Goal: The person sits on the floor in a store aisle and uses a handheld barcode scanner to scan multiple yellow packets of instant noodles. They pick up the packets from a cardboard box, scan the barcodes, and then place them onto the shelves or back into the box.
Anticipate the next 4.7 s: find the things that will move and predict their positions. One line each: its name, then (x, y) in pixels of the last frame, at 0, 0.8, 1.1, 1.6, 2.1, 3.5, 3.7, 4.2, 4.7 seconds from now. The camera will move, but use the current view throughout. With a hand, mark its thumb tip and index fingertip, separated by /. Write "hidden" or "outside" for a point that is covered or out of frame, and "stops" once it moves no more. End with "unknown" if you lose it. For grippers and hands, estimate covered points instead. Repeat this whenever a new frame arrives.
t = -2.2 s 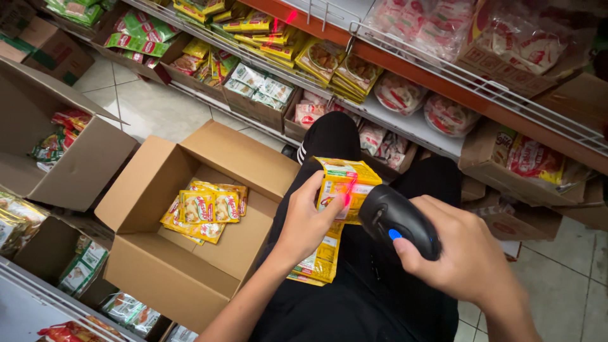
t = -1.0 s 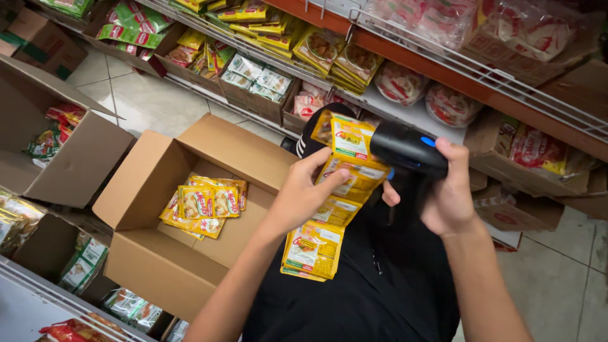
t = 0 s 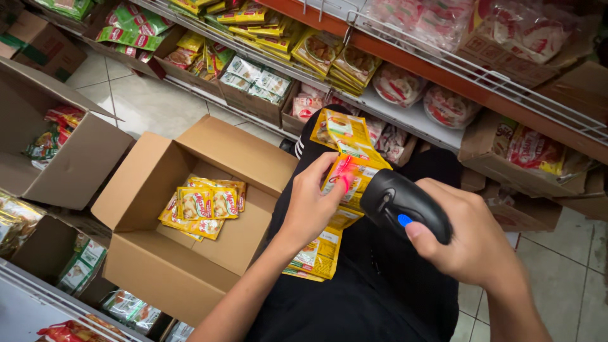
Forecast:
black handheld barcode scanner: (405, 206) (444, 184) (441, 191) (444, 177) (422, 192) (404, 192) (427, 177) (432, 189) (412, 204)
strip of yellow seasoning packets: (350, 182) (356, 176) (365, 163) (363, 188) (351, 182) (356, 168) (359, 169) (359, 184) (354, 184)
left hand: (349, 176)/(347, 163) (342, 174)/(338, 137) (353, 176)/(348, 128) (360, 187)/(355, 178) (350, 175)/(345, 165) (351, 175)/(350, 134) (360, 196)/(361, 159) (365, 187)/(362, 163) (363, 183)/(359, 161)
right hand: (411, 229)/(410, 204) (490, 182)/(418, 174) (485, 192)/(414, 173) (490, 179)/(420, 156) (428, 211)/(431, 203) (434, 179)/(386, 197) (467, 162)/(400, 169) (466, 182)/(430, 205) (416, 226)/(426, 215)

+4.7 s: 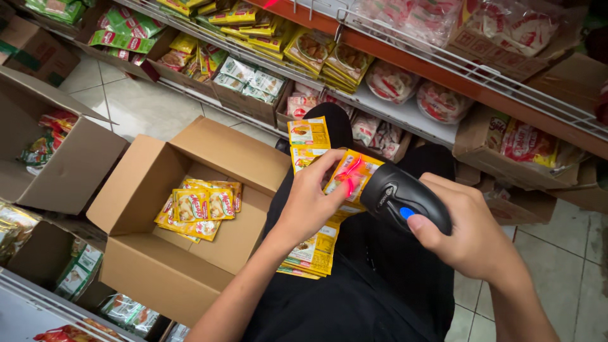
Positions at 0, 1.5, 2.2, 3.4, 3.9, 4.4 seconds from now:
black handheld barcode scanner: (406, 200) (409, 200) (425, 189) (412, 213) (435, 185) (420, 190)
strip of yellow seasoning packets: (348, 182) (357, 172) (347, 200) (351, 173) (355, 173) (347, 189)
left hand: (357, 180)/(353, 158) (349, 189)/(347, 140) (353, 192)/(345, 187) (350, 190)/(353, 155) (354, 204)/(358, 167) (349, 184)/(345, 172)
right hand: (410, 222)/(419, 211) (440, 191)/(392, 208) (461, 184)/(414, 200) (441, 209)/(388, 203) (481, 173)/(408, 178) (446, 197)/(414, 196)

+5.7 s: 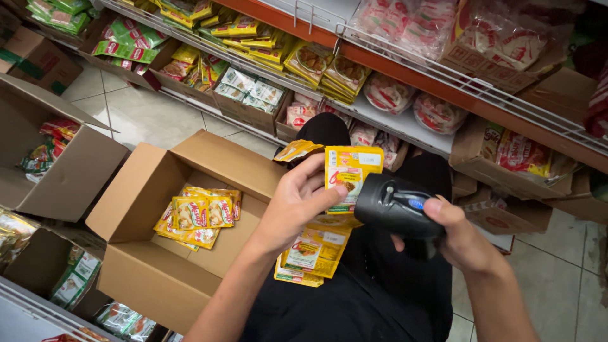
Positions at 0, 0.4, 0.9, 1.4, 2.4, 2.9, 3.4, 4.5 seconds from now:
black handheld barcode scanner: (399, 207) (424, 182) (404, 202) (408, 220) (409, 224) (411, 226) (412, 231) (414, 204)
strip of yellow seasoning packets: (350, 181) (352, 190) (343, 204) (346, 204) (349, 201) stops
left hand: (343, 191)/(346, 158) (355, 204)/(354, 188) (349, 190)/(344, 180) (347, 193)/(347, 180) (348, 197)/(348, 174) (351, 197)/(348, 174) (350, 197)/(348, 174) (353, 200)/(352, 189)
right hand: (428, 198)/(386, 218) (463, 171)/(404, 174) (414, 218)/(417, 217) (420, 249)/(417, 223) (419, 254)/(421, 230) (423, 255)/(422, 231) (423, 260)/(418, 230) (437, 201)/(412, 223)

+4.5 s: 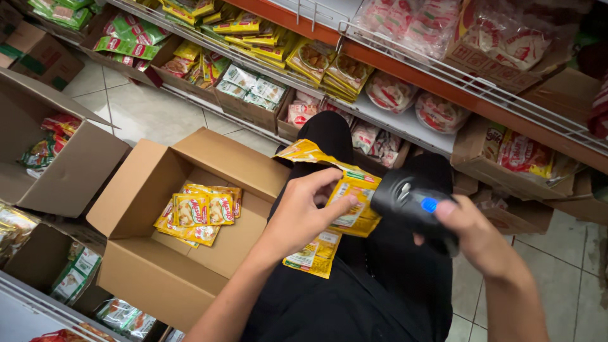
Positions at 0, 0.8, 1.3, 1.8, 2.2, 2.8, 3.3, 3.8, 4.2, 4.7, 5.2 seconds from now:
black handheld barcode scanner: (415, 204) (413, 238) (404, 228) (436, 199) (443, 193) (423, 245) (423, 258) (401, 206) (442, 168) (438, 173) (428, 206)
strip of yellow seasoning packets: (351, 201) (355, 200) (356, 193) (362, 189) (370, 192) (371, 199) (370, 198) (351, 171) (367, 167) (367, 180) (365, 182)
left hand: (355, 200)/(354, 189) (356, 201)/(356, 183) (352, 203)/(351, 172) (368, 222)/(369, 199) (368, 222)/(370, 195) (366, 221)/(366, 191) (365, 216)/(365, 184) (349, 177)/(347, 148) (364, 198)/(362, 155) (356, 179)/(358, 153) (357, 185)/(356, 156)
right hand: (438, 202)/(414, 224) (423, 268)/(422, 239) (435, 234)/(386, 220) (476, 193)/(412, 198) (486, 185)/(419, 187) (436, 276)/(433, 248) (432, 294)/(425, 253) (427, 204)/(385, 209) (486, 151)/(416, 149) (475, 168)/(424, 171) (437, 233)/(440, 216)

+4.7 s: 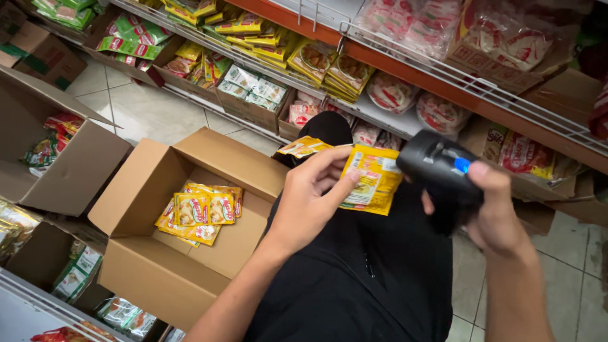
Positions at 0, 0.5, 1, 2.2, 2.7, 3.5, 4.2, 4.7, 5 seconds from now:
black handheld barcode scanner: (440, 171) (430, 204) (437, 202) (305, 183) (301, 175) (318, 127) (369, 69) (369, 83) (376, 48)
strip of yellow seasoning packets: (369, 179) (367, 180) (369, 180) (319, 119) (310, 122) (265, 126) (290, 108) (276, 100) (290, 91)
left hand: (358, 177)/(360, 151) (359, 183)/(358, 155) (359, 181)/(356, 152) (294, 117)/(294, 93) (278, 116)/(280, 90) (227, 109)/(227, 102) (279, 134)/(270, 128) (262, 77)/(265, 70) (293, 49)/(298, 27)
right hand: (477, 166)/(426, 170) (439, 232)/(442, 214) (460, 220)/(438, 205) (298, 154)/(299, 149) (298, 134)/(298, 119) (300, 135)/(306, 128) (346, 78)/(346, 70) (347, 95)/(351, 85) (342, 67)/(348, 51)

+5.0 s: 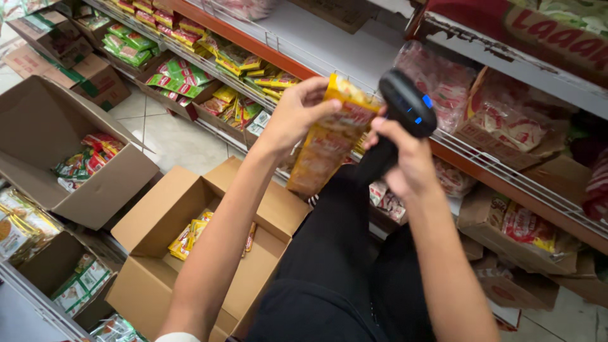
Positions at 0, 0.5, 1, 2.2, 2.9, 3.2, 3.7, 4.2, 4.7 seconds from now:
black handheld barcode scanner: (404, 112) (489, 75) (576, 87) (462, 207) (482, 207) (439, 218) (466, 220) (467, 208) (434, 231)
strip of yellow seasoning packets: (331, 133) (367, 123) (405, 157) (409, 204) (408, 203) (418, 177) (393, 193) (410, 200) (420, 177)
left hand: (339, 103)/(344, 88) (387, 52)/(391, 48) (442, 67)/(444, 59) (403, 194)/(405, 195) (408, 193)/(408, 184) (417, 170)/(418, 161) (373, 173)/(364, 151) (404, 217)/(403, 200) (414, 184)/(406, 170)
right hand: (376, 122)/(381, 111) (448, 88)/(455, 68) (519, 98)/(528, 64) (431, 213)/(439, 207) (448, 205)/(463, 187) (412, 214)/(418, 205) (442, 220)/(440, 209) (436, 200)/(446, 195) (417, 223)/(418, 218)

